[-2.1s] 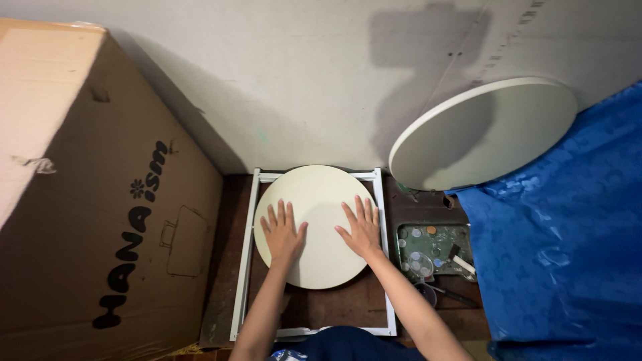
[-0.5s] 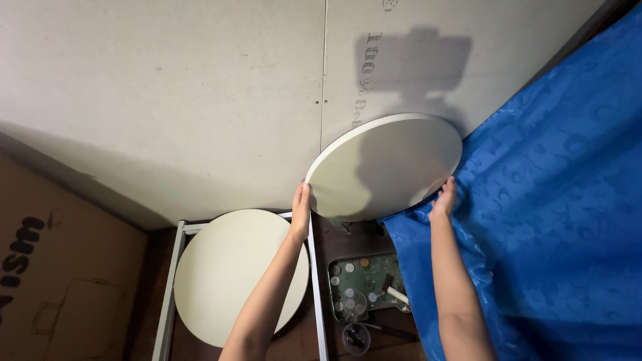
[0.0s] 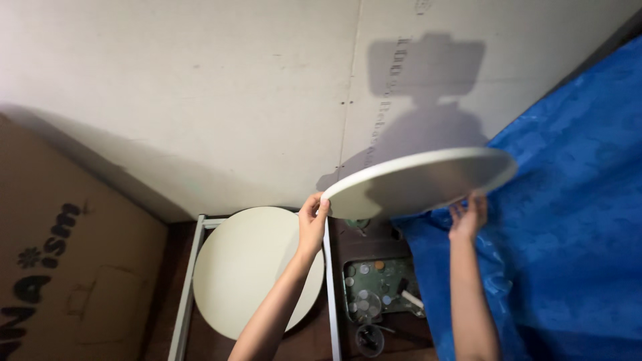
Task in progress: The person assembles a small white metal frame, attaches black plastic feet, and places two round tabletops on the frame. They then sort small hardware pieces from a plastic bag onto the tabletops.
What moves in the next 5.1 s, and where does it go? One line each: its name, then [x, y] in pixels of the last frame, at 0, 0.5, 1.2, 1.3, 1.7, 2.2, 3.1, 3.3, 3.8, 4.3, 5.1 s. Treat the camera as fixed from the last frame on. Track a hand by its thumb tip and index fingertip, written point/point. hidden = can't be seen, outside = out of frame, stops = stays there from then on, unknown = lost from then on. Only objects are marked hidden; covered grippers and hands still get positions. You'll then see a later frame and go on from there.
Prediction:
large round cream tabletop: [419, 183] [316, 230] [263, 327] [262, 326] [262, 326] [259, 329] [268, 320] stops
left hand: [326, 199]/[330, 197] [193, 266]/[208, 268] [176, 324]/[178, 332] [177, 321]/[179, 332] [182, 316]/[178, 336] [183, 317]/[169, 309] [257, 313]/[245, 292] [260, 311]/[257, 297] [281, 322]/[283, 306] [291, 329]/[290, 312] [275, 325]/[270, 322]
right hand: [474, 191]/[482, 186] [410, 238]/[422, 240] [323, 292]/[342, 296] [324, 292]/[342, 296] [322, 293]/[344, 300] [312, 299]/[335, 283] [343, 329]/[344, 325] [382, 343]/[384, 338] [378, 349]/[382, 346] [372, 340]/[375, 336] [340, 340]/[335, 335]

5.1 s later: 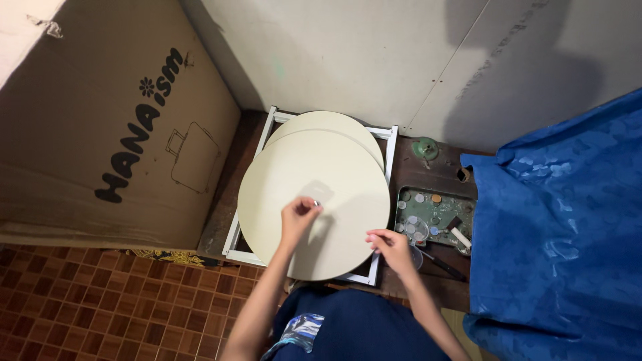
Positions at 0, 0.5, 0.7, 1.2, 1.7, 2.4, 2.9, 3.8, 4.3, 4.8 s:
clear plastic cup with hinged lid: [414, 258] [414, 258] [414, 258] [414, 258] [414, 258] hidden hidden [406, 256] [349, 226] [316, 225]
black plastic foot: [316, 203] [315, 164] stops
black plastic foot: hidden hidden hidden hidden hidden [330, 174] [322, 168] stops
left hand: [320, 207]/[315, 204] [318, 169]/[314, 164] [311, 170]/[306, 158] [292, 193]/[272, 171] [309, 199]/[279, 176] [310, 199]/[278, 176] [312, 200]/[280, 178] [309, 198]/[283, 175] [346, 247]/[337, 209] [319, 240]/[310, 214]
right hand: [373, 236]/[368, 232] [413, 249]/[410, 242] [415, 253]/[414, 246] [404, 259]/[413, 258] [403, 261]/[411, 258] [327, 179]/[326, 173] [320, 175]/[320, 162] [416, 256]/[418, 251] [361, 223]/[361, 217] [322, 224]/[320, 216]

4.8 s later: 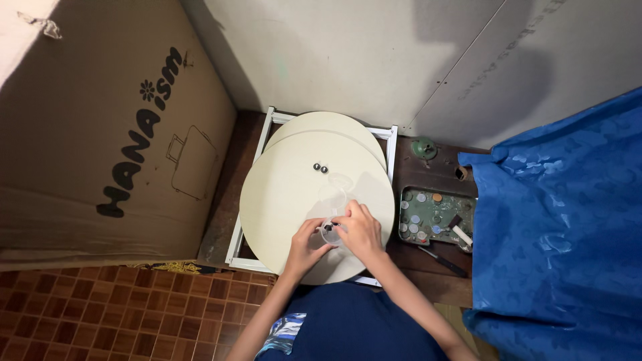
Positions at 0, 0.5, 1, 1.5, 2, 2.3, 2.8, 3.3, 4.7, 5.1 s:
clear plastic cup with hinged lid: [332, 231] [316, 226] [286, 209] [285, 210] [291, 220] [292, 219] [298, 218] [297, 219] [296, 229] [291, 233]
black plastic foot: hidden [329, 216] [335, 179] [325, 175] stops
black plastic foot: hidden [315, 234] [288, 217] [287, 218] [304, 217] [313, 216] [328, 215] hidden [324, 178] [324, 178]
left hand: [335, 246]/[325, 219] [319, 240]/[305, 214] [292, 223]/[274, 203] [291, 225]/[274, 206] [299, 231]/[284, 209] [298, 232]/[281, 210] [301, 233]/[285, 212] [301, 234]/[284, 212] [302, 242]/[284, 221] [299, 247]/[287, 223]
right hand: [337, 229]/[335, 221] [336, 215]/[335, 209] [338, 181]/[336, 176] [322, 179]/[326, 169] [297, 224]/[295, 221] [298, 221]/[296, 215] [330, 206]/[330, 200] [336, 198]/[339, 194] [310, 228]/[312, 227] [305, 235]/[306, 233]

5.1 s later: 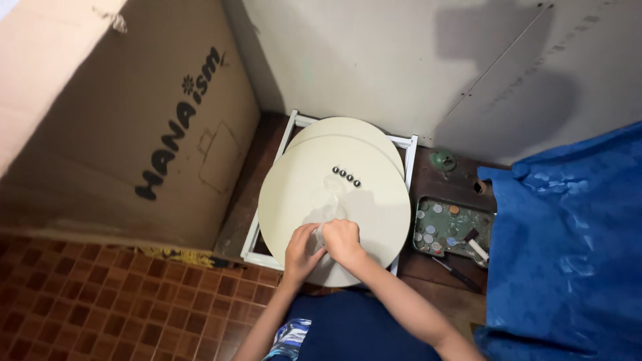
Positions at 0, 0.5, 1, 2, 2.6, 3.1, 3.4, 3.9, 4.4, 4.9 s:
clear plastic cup with hinged lid: [319, 236] [312, 223] [311, 221] [320, 224] [313, 225] [313, 224] [314, 224] [318, 229] [317, 230] [313, 225]
left hand: [326, 250]/[317, 225] [313, 237]/[300, 212] [314, 235]/[300, 211] [324, 237]/[313, 212] [315, 241]/[302, 215] [315, 240]/[302, 214] [315, 237]/[305, 211] [319, 242]/[312, 216] [319, 244]/[311, 218] [314, 241]/[302, 215]
right hand: [331, 238]/[332, 237] [359, 196]/[362, 198] [361, 189]/[364, 190] [327, 220]/[328, 217] [369, 193]/[370, 190] [363, 197]/[364, 190] [347, 209]/[346, 202] [328, 226]/[327, 226] [325, 229]/[323, 228] [366, 193]/[369, 191]

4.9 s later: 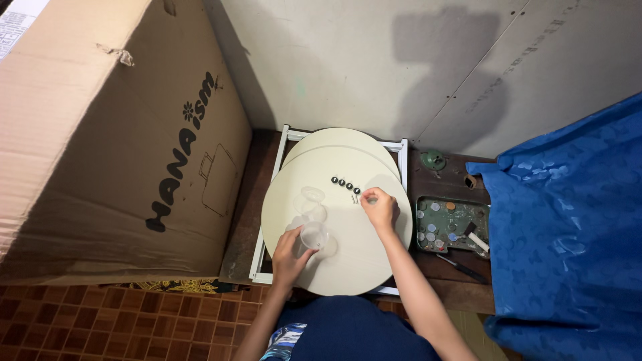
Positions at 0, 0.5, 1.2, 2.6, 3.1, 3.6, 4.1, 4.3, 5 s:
clear plastic cup with hinged lid: [314, 236] [317, 235] [318, 236] [420, 244] [427, 273] stops
black-handled screwdriver: [461, 267] [461, 267] [461, 267] [461, 267] [461, 267] [459, 265] [458, 256] [417, 229] [339, 206]
left hand: [317, 251]/[302, 227] [318, 249]/[305, 224] [319, 252]/[309, 227] [331, 238]/[323, 212] [338, 237]/[335, 219] [337, 237]/[335, 219] [335, 237]/[332, 219] [334, 239]/[332, 220] [315, 248]/[319, 236]
right hand: [361, 198]/[364, 196] [347, 221]/[346, 217] [326, 234]/[324, 233] [426, 246]/[425, 237] [433, 274]/[436, 267] [457, 272]/[459, 261] [455, 265]/[462, 258] [413, 240]/[420, 227] [339, 212]/[342, 201]

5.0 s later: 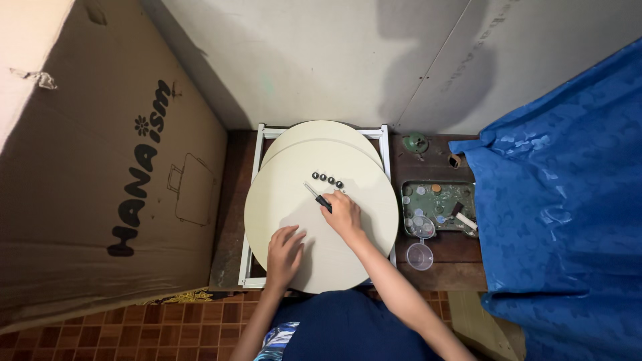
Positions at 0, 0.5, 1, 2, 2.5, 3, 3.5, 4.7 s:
black-handled screwdriver: [322, 201] [323, 204] [323, 204] [324, 205] [342, 204] [435, 232] [462, 261] hidden
left hand: [300, 248]/[303, 235] [244, 226]/[235, 216] [252, 220]/[242, 216] [253, 219]/[243, 215] [257, 225]/[243, 216] [346, 245]/[342, 229] [381, 248]/[381, 232] [356, 208]/[357, 197]
right hand: [321, 207]/[324, 196] [386, 201]/[396, 187] [379, 205]/[390, 190] [328, 217]/[330, 207] [346, 215]/[349, 206] [443, 242]/[442, 231] [472, 269]/[472, 258] [429, 254]/[432, 247]

